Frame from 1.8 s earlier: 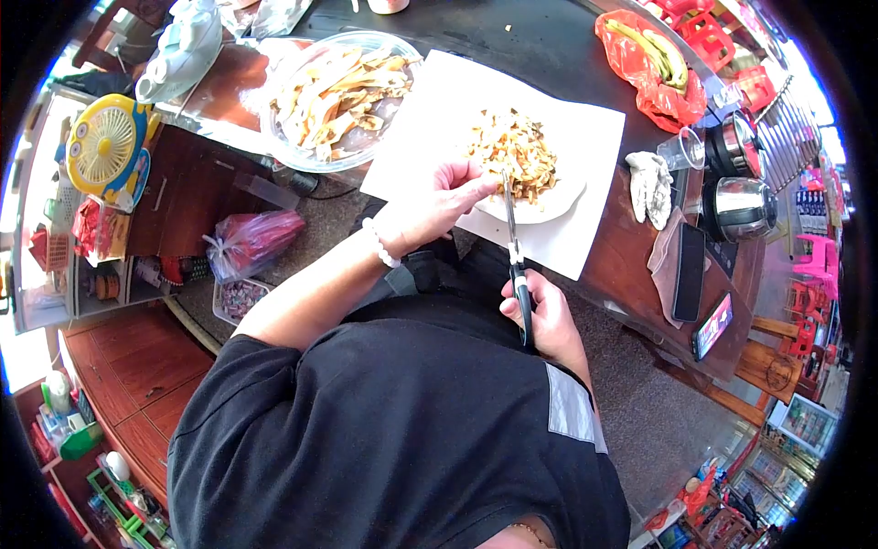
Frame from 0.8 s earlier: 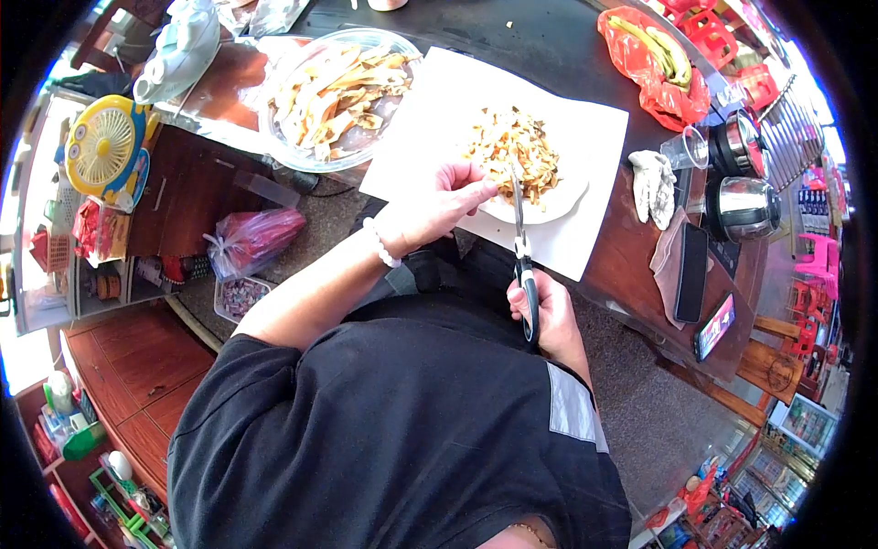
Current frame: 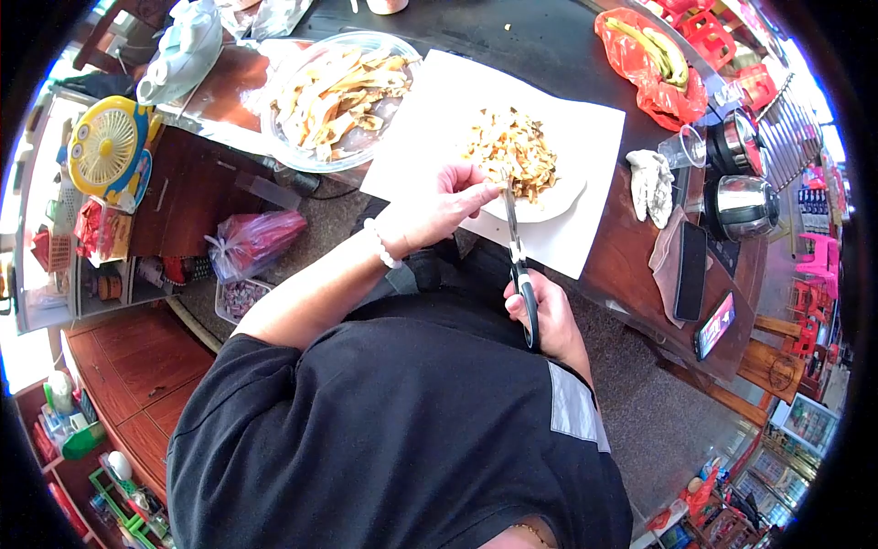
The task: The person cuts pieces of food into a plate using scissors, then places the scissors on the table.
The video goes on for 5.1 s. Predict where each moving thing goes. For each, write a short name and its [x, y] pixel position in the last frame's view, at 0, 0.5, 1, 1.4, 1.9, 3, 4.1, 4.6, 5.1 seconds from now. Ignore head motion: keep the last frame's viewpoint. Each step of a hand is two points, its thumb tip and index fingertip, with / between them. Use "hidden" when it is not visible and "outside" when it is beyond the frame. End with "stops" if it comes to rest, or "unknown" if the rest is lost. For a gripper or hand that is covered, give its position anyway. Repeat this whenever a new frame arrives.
left hand: [500, 190]/[493, 200] [497, 191]/[489, 201] [486, 185]/[483, 195] [486, 190]/[485, 198] [490, 193]/[488, 200] [491, 189]/[489, 197] [496, 189]/[492, 196] [499, 191]/[489, 201] [496, 182]/[485, 184]

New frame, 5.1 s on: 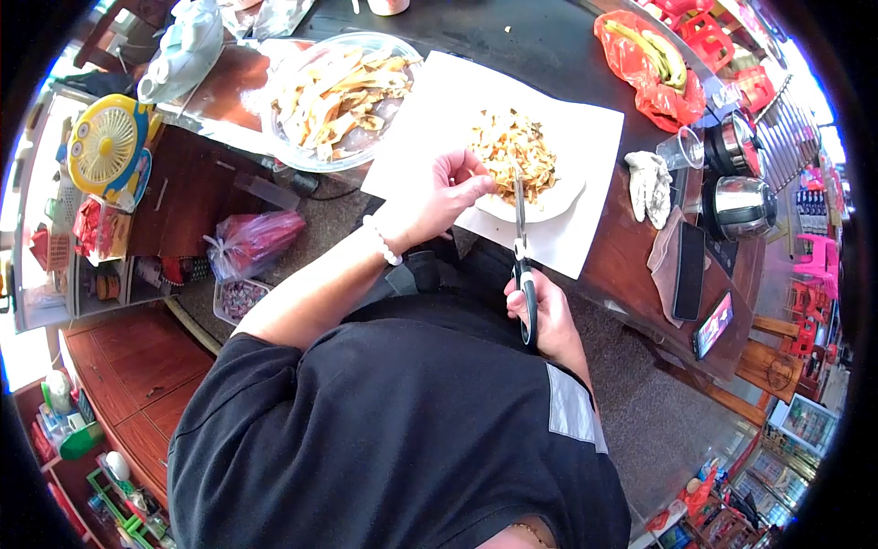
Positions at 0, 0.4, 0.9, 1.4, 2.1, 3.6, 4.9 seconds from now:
wide orange dried food strip: hidden hidden [338, 105] [348, 79] [487, 208] [496, 196] [494, 194]
left hand: [497, 182]/[486, 184] [419, 126]/[419, 119] [341, 123]/[336, 119] [347, 78]/[344, 75] [494, 197]/[491, 198] [493, 193]/[490, 196] [498, 186]/[494, 190]

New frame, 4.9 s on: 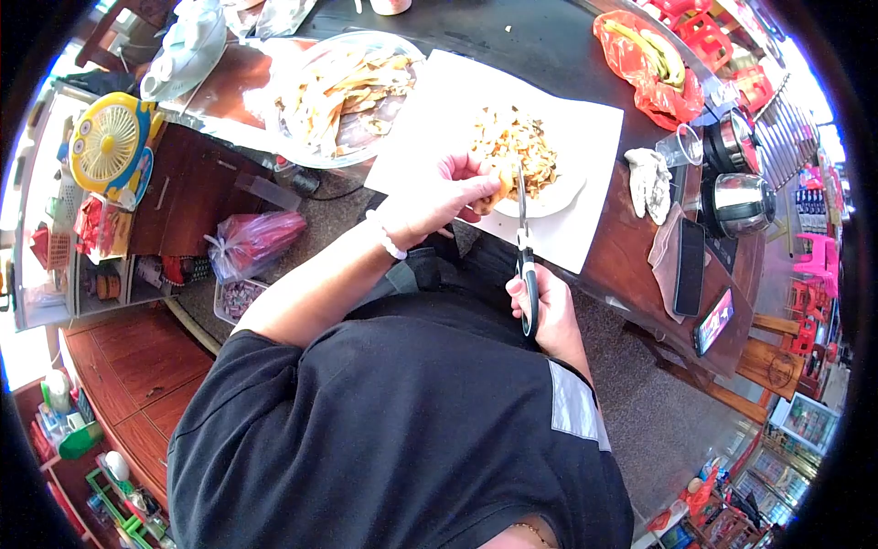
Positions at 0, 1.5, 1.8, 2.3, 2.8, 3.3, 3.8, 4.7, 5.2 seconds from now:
left hand: [500, 181]/[496, 185] [490, 181]/[491, 172] [489, 175]/[486, 169] [490, 175]/[488, 170] [486, 169]/[485, 169] [499, 174]/[489, 177] [487, 168]/[479, 172] [492, 173]/[489, 173] [483, 174]/[481, 170]

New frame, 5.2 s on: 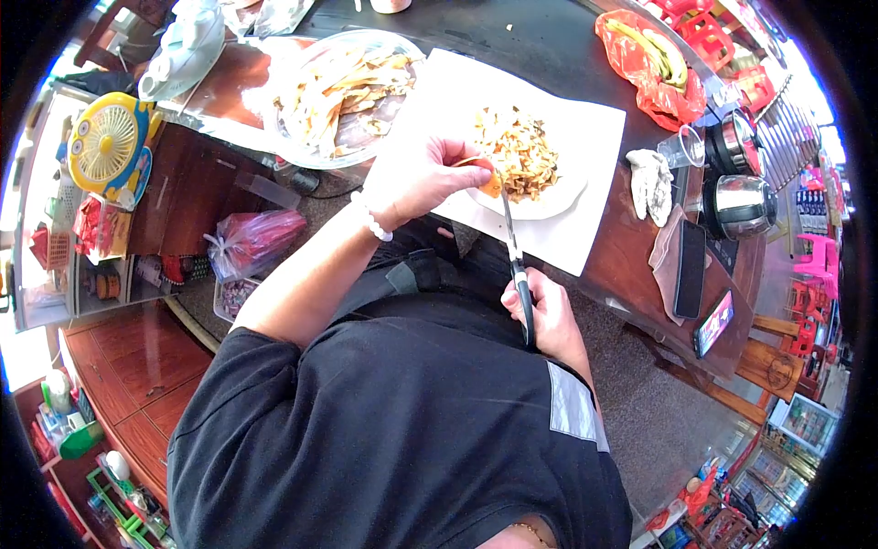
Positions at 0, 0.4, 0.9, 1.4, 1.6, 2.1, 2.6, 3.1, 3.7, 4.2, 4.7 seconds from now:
left hand: [484, 176]/[482, 172] [483, 176]/[480, 170] [487, 172]/[484, 173] [497, 174]/[497, 180] [498, 175]/[496, 184] [498, 178]/[499, 183] [497, 174]/[497, 183] [497, 174]/[494, 186] [501, 180]/[498, 189] [504, 179]/[504, 187] [496, 175]/[489, 184]

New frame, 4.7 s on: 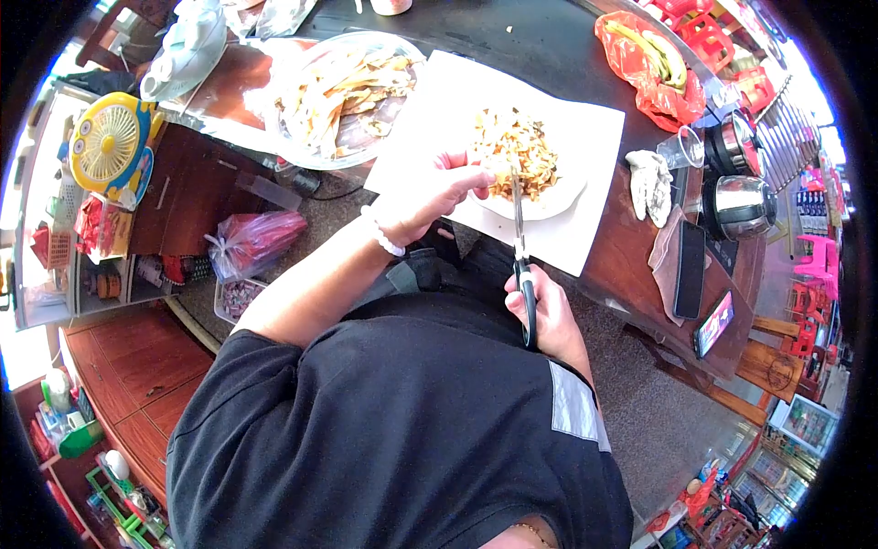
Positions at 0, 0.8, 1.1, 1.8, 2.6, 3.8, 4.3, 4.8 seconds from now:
wide orange dried food strip: [499, 173] [498, 177] [495, 174] [475, 159] [505, 163] stops
left hand: [495, 175]/[489, 184] [492, 178]/[488, 191] [494, 175]/[489, 192] [469, 168]/[483, 145] [503, 167]/[501, 156] [488, 166]/[489, 162] stops

